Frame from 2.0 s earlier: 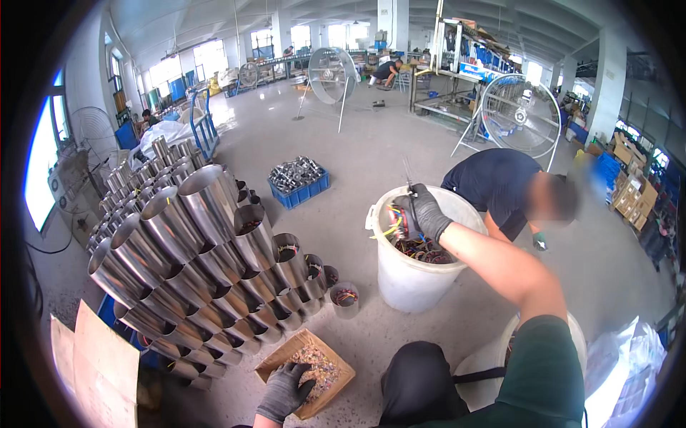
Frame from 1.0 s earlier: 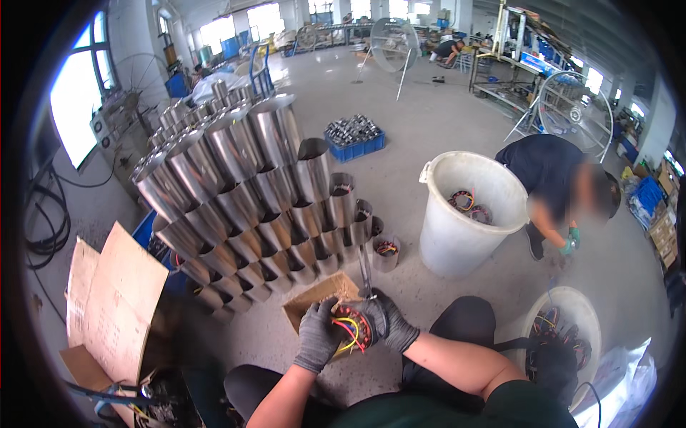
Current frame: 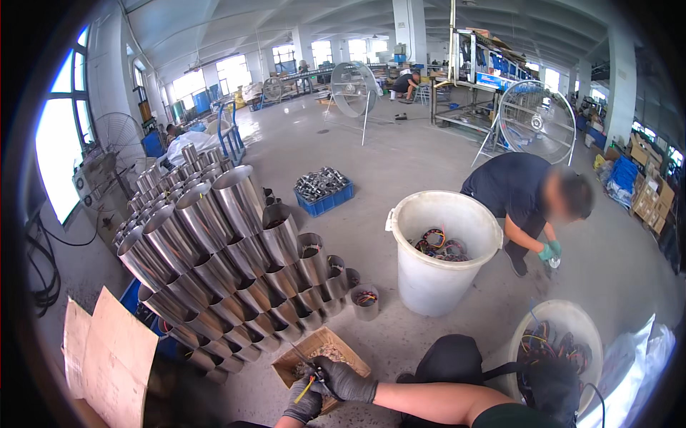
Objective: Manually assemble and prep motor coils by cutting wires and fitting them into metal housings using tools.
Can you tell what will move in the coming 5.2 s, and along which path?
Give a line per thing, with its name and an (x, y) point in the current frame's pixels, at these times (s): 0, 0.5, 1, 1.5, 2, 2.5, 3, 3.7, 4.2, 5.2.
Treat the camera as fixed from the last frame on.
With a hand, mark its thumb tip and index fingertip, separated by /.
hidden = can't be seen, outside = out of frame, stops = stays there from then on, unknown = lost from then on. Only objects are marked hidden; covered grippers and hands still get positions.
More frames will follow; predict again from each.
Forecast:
black-handled scissors: (313, 367) (340, 344) (354, 338) (339, 353) (342, 364) (339, 378) (333, 374) (335, 371) stops
motor coil ring with colored wires: (319, 389) (327, 399) (319, 390) (316, 398) (312, 395) stops
left hand: (321, 383)/(323, 380) (325, 381)/(329, 381) (315, 378)/(320, 384) (301, 369)/(308, 365) (309, 375)/(311, 368) (304, 375)/(310, 373) (301, 374)/(305, 373) stops
right hand: (310, 378)/(311, 366) (324, 362)/(327, 354) (337, 353)/(342, 344) (330, 368)/(331, 353) (338, 379)/(340, 365) (341, 385)/(340, 386) (329, 386)/(330, 384) (328, 378)/(337, 385) (328, 380)/(339, 388) (330, 375)/(336, 382)

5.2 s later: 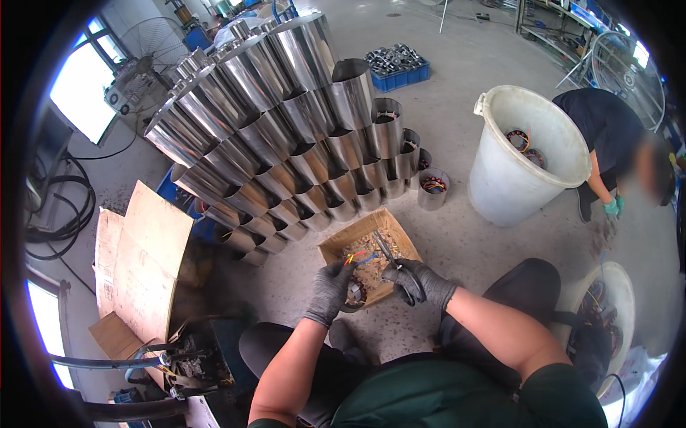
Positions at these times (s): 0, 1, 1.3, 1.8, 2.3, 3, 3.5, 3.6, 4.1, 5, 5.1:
black-handled scissors: (393, 263) (392, 264) (396, 254) (391, 269) (411, 246) (432, 235) (428, 232) (417, 219) (527, 123) (501, 131) (500, 131)
motor coil ring with colored wires: (353, 293) (360, 294) (355, 299) (350, 301) (327, 292) (274, 385) hidden hidden hidden hidden hidden
left hand: (351, 266)/(351, 266) (363, 271)/(361, 269) (361, 271)/(358, 270) (359, 274)/(355, 277) (317, 253)/(320, 252) (259, 369)/(262, 358) (275, 386)/(261, 379) (265, 383)/(248, 378) (231, 299)/(217, 286) (370, 277)/(365, 272) (369, 279)/(365, 274)
right hand: (385, 269)/(388, 278) (384, 276)/(384, 279) (390, 271)/(394, 247) (388, 286)/(394, 269) (406, 257)/(406, 261) (424, 243)/(419, 235) (421, 239)/(416, 240) (426, 225)/(416, 227) (522, 134)/(525, 131) (495, 146)/(492, 152) (492, 137)/(491, 142)

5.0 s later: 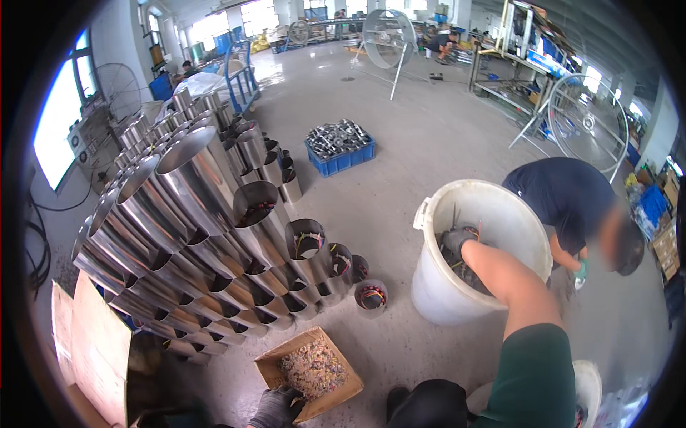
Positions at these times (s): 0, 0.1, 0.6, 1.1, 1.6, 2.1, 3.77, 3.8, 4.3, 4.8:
black-handled scissors: (453, 227) (452, 226) (448, 222) (458, 230) (476, 221) (508, 204) hidden hidden (336, 390) (319, 382)
motor coil ring with colored wires: hidden hidden hidden hidden hidden (482, 225) (307, 403) (304, 404) (284, 419) (304, 423)
left hand: (307, 402)/(302, 395) (306, 404)/(302, 397) (314, 407)/(311, 398) (311, 407)/(309, 396) (311, 406)/(308, 396) (319, 410)/(317, 392) (252, 394)/(266, 381) (248, 393)/(263, 382) (283, 393)/(287, 386) (296, 409)/(298, 400)
right hand: (445, 246)/(442, 251) (442, 237)/(441, 241) (448, 229)/(448, 230) (453, 251)/(453, 246) (454, 251)/(459, 236) (497, 220)/(508, 211) (322, 412)/(316, 418) (319, 407)/(313, 415) (336, 380)/(331, 384) (311, 393)/(314, 384)

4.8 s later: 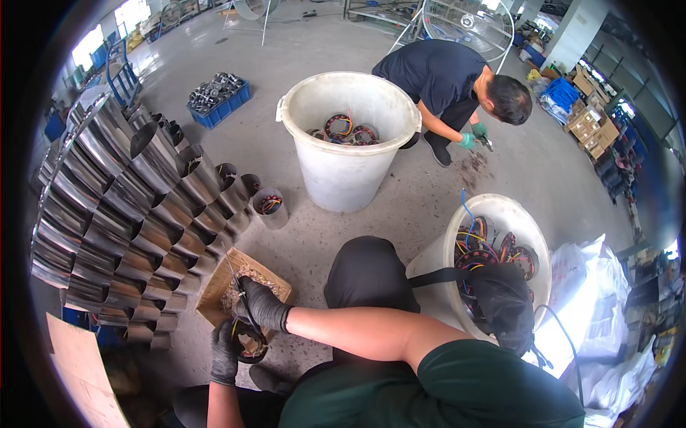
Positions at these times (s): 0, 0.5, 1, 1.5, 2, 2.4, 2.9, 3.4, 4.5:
black-handled scissors: (240, 289) (239, 284) (253, 287) (245, 311) (254, 315) (257, 308) (252, 320) (254, 306) (255, 284)
motor coil ring with colored wires: (250, 342) (246, 345) (231, 341) (236, 350) (240, 349) (237, 347) (239, 345) (241, 350) (169, 360)
left hand: (235, 328)/(235, 320) (227, 327)/(234, 325) (209, 323)/(218, 319) (224, 325)/(228, 321) (222, 325)/(233, 326) (222, 325)/(229, 325) (227, 327)/(230, 325) (228, 328)/(232, 327) (133, 353)/(145, 352)
right hand: (238, 302)/(238, 293) (236, 304)/(233, 295) (247, 303)/(249, 294) (241, 323)/(245, 321) (258, 327)/(256, 328) (258, 324)/(256, 321) (251, 332)/(255, 337) (251, 322)/(258, 323) (255, 292)/(252, 295)

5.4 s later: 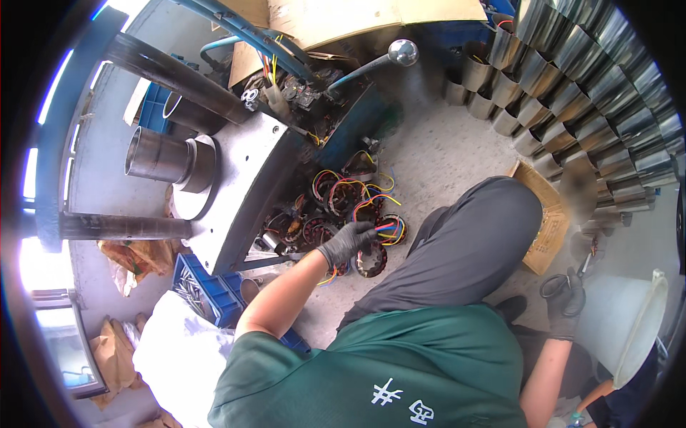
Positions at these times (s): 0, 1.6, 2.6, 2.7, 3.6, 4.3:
black-handled scissors: (579, 274) hidden hidden hidden (662, 310) (580, 263)
motor coil ring with colored wires: hidden hidden hidden hidden (654, 297) (555, 269)
left hand: (379, 234)/(379, 237) (539, 242)/(541, 232) (530, 233)/(529, 221) (541, 236)/(541, 226) (596, 259)/(601, 248) (563, 264)/(568, 259)
right hand: (575, 272)/(570, 265) (622, 320)/(623, 321) (613, 316)/(613, 313) (601, 345)/(601, 339) (658, 305)/(659, 283) (567, 272)/(560, 252)

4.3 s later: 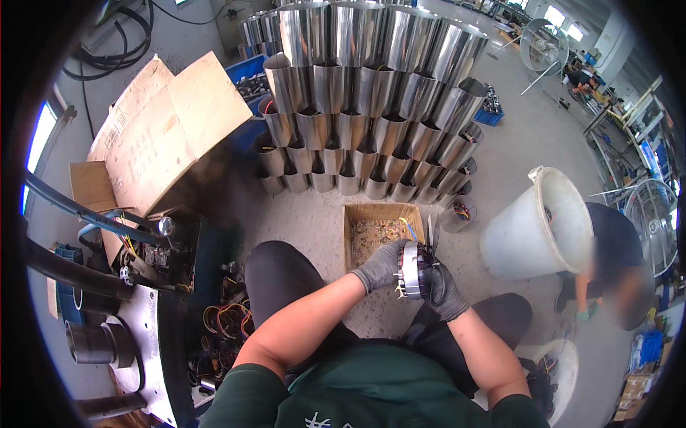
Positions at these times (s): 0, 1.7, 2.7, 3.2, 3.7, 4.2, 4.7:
black-handled scissors: (432, 248) (438, 236) hidden hidden hidden hidden hidden
motor coil ring with colored wires: (414, 270) (443, 267) (435, 230) (415, 231) (463, 235) (462, 237) (450, 236)
orange-handled scraper: hidden hidden (609, 259) (610, 261) (341, 250) (197, 318) (143, 341)
left hand: (418, 261)/(424, 252) (410, 229)/(414, 224) (573, 300)/(591, 276) (585, 289)/(593, 280) (357, 281)/(367, 258) (153, 334)/(142, 328) (234, 268)/(238, 255)
right hand: (422, 265)/(410, 254) (427, 267)/(427, 254) (432, 247)/(428, 240) (494, 286)/(492, 280) (457, 239)/(446, 229) (451, 243)/(441, 234) (451, 242)/(433, 240)

